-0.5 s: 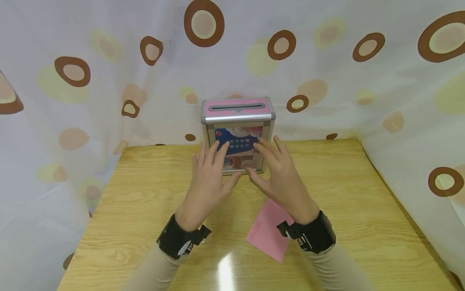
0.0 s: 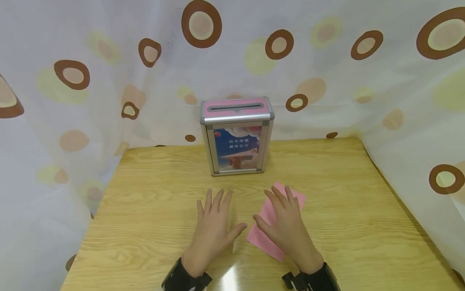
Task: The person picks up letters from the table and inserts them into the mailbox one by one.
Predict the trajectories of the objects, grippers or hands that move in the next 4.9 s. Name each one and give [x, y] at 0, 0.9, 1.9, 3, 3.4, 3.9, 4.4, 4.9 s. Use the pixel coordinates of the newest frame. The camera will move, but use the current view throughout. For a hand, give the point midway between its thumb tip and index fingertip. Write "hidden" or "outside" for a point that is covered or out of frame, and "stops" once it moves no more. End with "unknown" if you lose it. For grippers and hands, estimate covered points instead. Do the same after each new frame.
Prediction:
pink envelope: [269, 217] [269, 217] [272, 218] [251, 235] [252, 222] [250, 205] [240, 171] [241, 134]
left hand: [243, 205] [241, 236] unknown
right hand: [264, 202] [300, 216] [299, 200] [279, 200] [284, 192] [277, 189] [269, 188] [263, 152]

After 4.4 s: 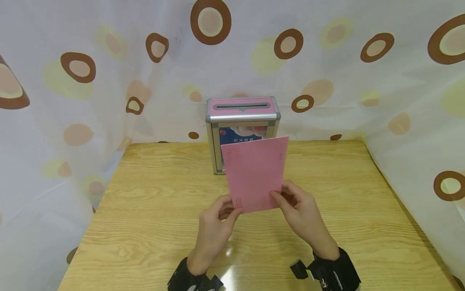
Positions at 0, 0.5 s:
pink envelope: [255, 175] [254, 138]
left hand: [247, 202] [237, 155]
right hand: [274, 189] [269, 153]

